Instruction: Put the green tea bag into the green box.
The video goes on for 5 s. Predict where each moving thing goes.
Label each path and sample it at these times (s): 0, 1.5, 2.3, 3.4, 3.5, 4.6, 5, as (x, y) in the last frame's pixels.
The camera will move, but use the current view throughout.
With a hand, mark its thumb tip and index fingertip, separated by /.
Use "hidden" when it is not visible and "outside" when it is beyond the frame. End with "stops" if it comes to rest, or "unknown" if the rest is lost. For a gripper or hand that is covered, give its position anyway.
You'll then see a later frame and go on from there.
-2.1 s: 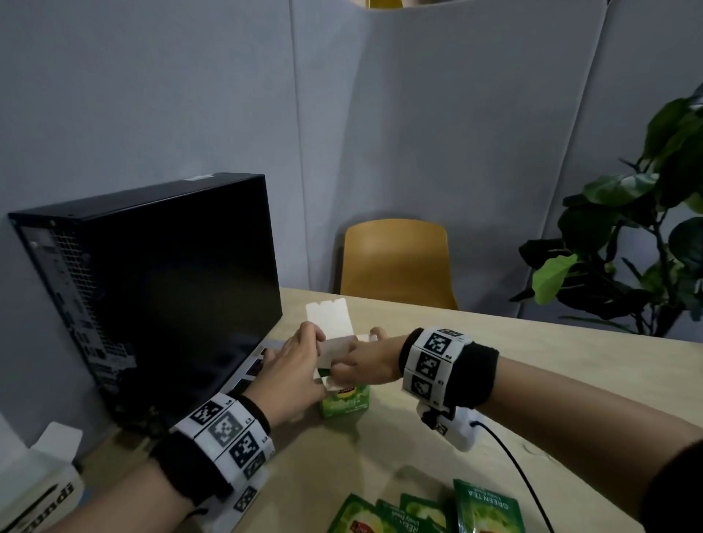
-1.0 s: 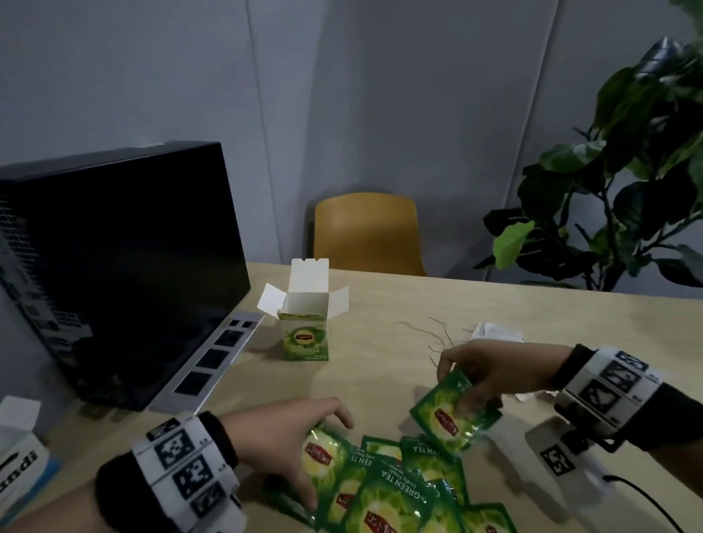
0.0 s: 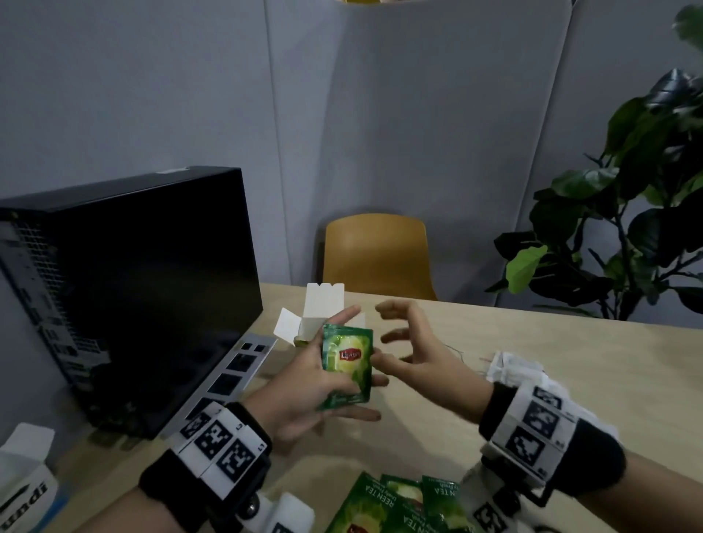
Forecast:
green Lipton tea box: (316, 321) (330, 367) (338, 358) (338, 358) (338, 358) (353, 372) (365, 364)
green tea bag sachet: (406, 522) hidden outside (368, 356) (382, 315) (358, 349) hidden
green tea bag sachet: (361, 509) (361, 509) (366, 528) (361, 358) (386, 321) (357, 349) hidden
left hand: (363, 386)/(367, 307) (324, 358)/(326, 311) outside/(398, 451) (366, 342)/(376, 321) (345, 298)/(349, 300) (355, 359)/(350, 315) (394, 377)/(401, 348)
right hand: (365, 355)/(373, 313) (320, 326)/(323, 335) (404, 526)/(429, 517) (379, 335)/(373, 323) (399, 298)/(393, 290) (346, 340)/(350, 347) (459, 490)/(413, 456)

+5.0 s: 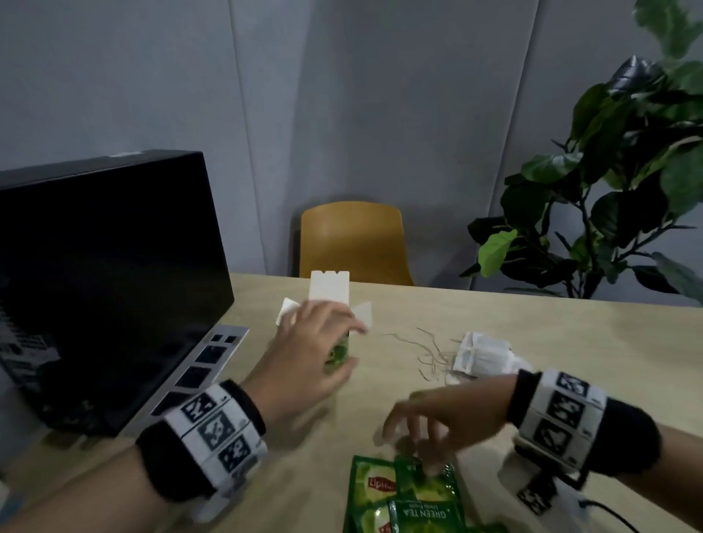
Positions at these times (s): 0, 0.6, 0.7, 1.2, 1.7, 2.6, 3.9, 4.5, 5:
green Lipton tea box: (335, 343) (335, 343) (335, 343) (335, 343) (335, 343) (334, 360) (365, 354) stops
green tea bag sachet: (426, 479) (454, 447) (451, 408) (388, 336) (377, 283) (325, 314) hidden hidden hidden
green tea bag sachet: (373, 484) (382, 485) (374, 452) (356, 332) (372, 286) (326, 315) hidden hidden hidden
green tea bag sachet: (373, 520) (373, 520) (373, 520) hidden hidden hidden (399, 525) (375, 394) (374, 355)
green tea bag sachet: (426, 517) (426, 517) (426, 517) hidden hidden hidden (446, 511) (460, 517) (450, 425)
left hand: (362, 360)/(370, 331) (370, 510)/(401, 453) (368, 471)/(386, 407) (358, 306)/(386, 318) (325, 279)/(321, 271) (328, 347)/(343, 326) outside/(429, 471) (371, 418)/(382, 393) (364, 374)/(366, 360)
right hand: (427, 465)/(383, 436) (450, 439)/(443, 417) (447, 404)/(446, 388) (390, 328)/(389, 316) (385, 285)/(380, 274) (332, 320)/(322, 314) outside/(432, 473) outside/(418, 508) (459, 423)/(448, 417)

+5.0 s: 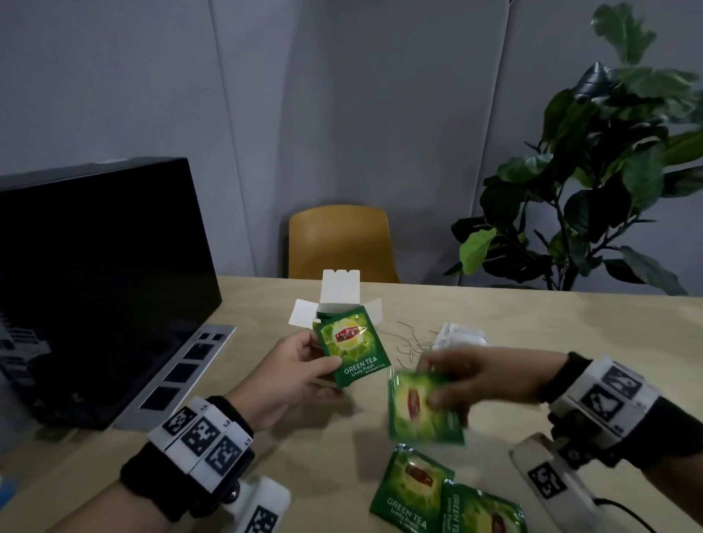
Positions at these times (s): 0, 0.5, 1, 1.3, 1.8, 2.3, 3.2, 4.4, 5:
green Lipton tea box: (335, 308) (335, 308) (335, 308) (335, 308) (339, 326) (332, 333) (339, 346) (358, 331) (358, 331)
green tea bag sachet: (353, 345) (341, 321) (350, 305) (376, 266) (353, 273) (337, 304) (345, 305) hidden hidden
green tea bag sachet: (424, 407) (368, 315) (357, 303) (381, 261) (359, 269) (341, 302) (348, 304) hidden hidden
green tea bag sachet: (412, 488) (412, 488) (412, 488) (412, 488) (412, 488) (412, 488) (412, 488) (412, 488) (397, 416)
green tea bag sachet: (484, 513) (484, 513) (484, 513) (484, 513) (484, 513) (484, 513) (484, 513) (484, 513) (472, 469)
left hand: (340, 359)/(342, 346) (356, 341)/(352, 307) (355, 311)/(347, 287) (343, 328)/(331, 290) (339, 334)/(351, 312) (329, 330)/(347, 317) (331, 332)/(349, 319) (413, 397)/(423, 364) (393, 446)/(400, 392)
right hand: (425, 398)/(416, 393) (380, 305)/(380, 312) (350, 314)/(342, 270) (375, 273)/(379, 252) (356, 281)/(368, 259) (348, 307)/(338, 296) (351, 317)/(333, 305) (470, 481)/(450, 455) (469, 465)/(447, 440)

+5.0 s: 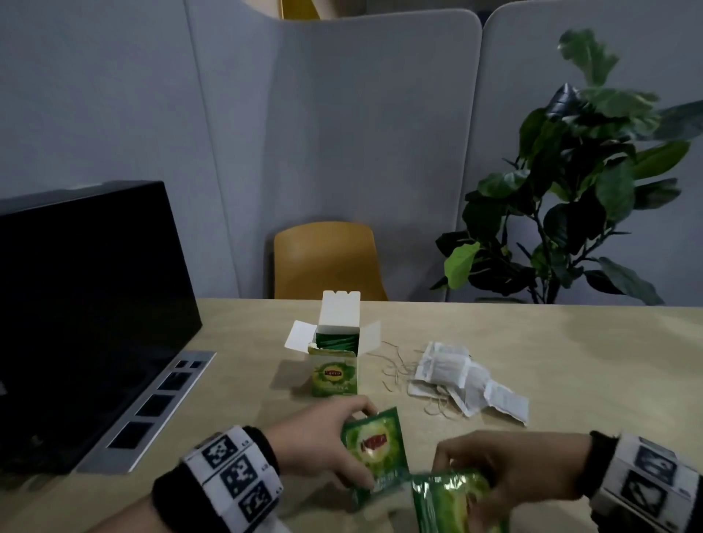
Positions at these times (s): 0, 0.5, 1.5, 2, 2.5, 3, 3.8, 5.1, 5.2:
green Lipton tea box: (335, 366) (335, 366) (335, 366) (335, 366) (335, 366) (336, 365) (335, 380) stops
green tea bag sachet: (376, 452) (333, 371) (317, 363) (304, 311) (371, 278) (350, 297) (315, 327) stops
green tea bag sachet: (456, 504) (368, 352) (378, 345) (313, 309) (375, 277) (353, 298) (323, 326) stops
left hand: (376, 479)/(384, 419) (356, 389)/(356, 334) (312, 343)/(359, 324) (327, 304)/(319, 252) (360, 336)/(340, 308) (372, 366)/(362, 334) (370, 372)/(346, 346) (329, 352)/(325, 339) (327, 352)/(324, 343)
right hand: (454, 497)/(432, 471) (363, 362)/(378, 333) (372, 310)/(368, 296) (347, 308)/(340, 311) (380, 280)/(382, 274) (359, 300)/(362, 289) (336, 336)/(345, 327) (325, 341)/(340, 334) (324, 342)/(342, 334)

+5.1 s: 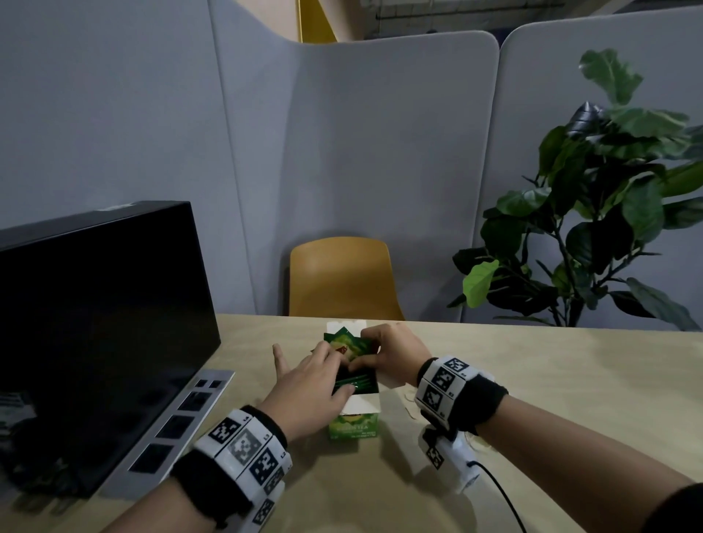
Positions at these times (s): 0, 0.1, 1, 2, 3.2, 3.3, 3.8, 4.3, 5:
green Lipton tea box: (355, 411) (354, 411) (354, 412) (353, 413) (352, 412) (352, 409) (344, 410) (342, 411) (345, 428)
green tea bag sachet: (344, 347) (342, 351) (337, 354) (344, 366) hidden hidden hidden hidden hidden
green tea bag sachet: (349, 344) (347, 347) (343, 351) (344, 363) hidden hidden hidden hidden hidden
left hand: (352, 377)/(347, 363) (350, 377)/(345, 366) (350, 377)/(354, 380) (331, 351)/(343, 344) (364, 378)/(349, 335) (375, 409)/(366, 346) (347, 393)/(335, 348) (324, 376)/(328, 334) (343, 398)/(361, 352)
right hand: (346, 365)/(362, 358) (346, 366)/(364, 358) (350, 367)/(374, 355) (362, 367)/(359, 361) (397, 336)/(374, 336) (418, 324)/(393, 328) (401, 378)/(395, 359) (336, 401)/(337, 367) (339, 424)/(347, 382)

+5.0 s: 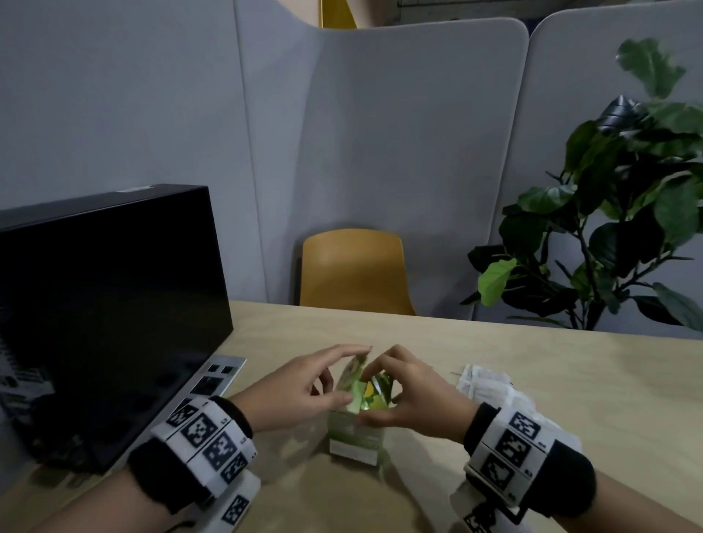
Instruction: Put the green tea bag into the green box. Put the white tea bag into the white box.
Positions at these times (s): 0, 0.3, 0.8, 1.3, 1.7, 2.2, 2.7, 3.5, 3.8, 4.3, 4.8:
green Lipton tea box: (358, 422) (359, 421) (359, 425) (361, 421) (318, 389) outside outside outside outside hidden hidden
white tea box with blue trim: hidden hidden hidden hidden outside outside outside (281, 439) (297, 443) (335, 398) (334, 385)
bunch of white tea bags: (495, 392) (495, 392) (495, 392) (495, 392) (495, 392) (495, 392) (495, 392) (495, 392) (495, 392) (471, 436) (450, 481)
left hand: (357, 392)/(377, 346) (369, 407)/(394, 389) (367, 411)/(383, 392) (363, 427)/(383, 361) (316, 411)/(311, 337) outside outside (109, 494)/(100, 400) (311, 450)/(291, 368) (333, 411)/(321, 340) (418, 442)/(416, 430)
right hand: (352, 417)/(361, 375) (358, 425)/(371, 357) (361, 427)/(368, 363) (360, 424)/(360, 361) (314, 367)/(325, 350) outside outside (292, 450)/(282, 425) (397, 340)/(396, 342) (440, 430)/(441, 399) (455, 439)/(448, 420)

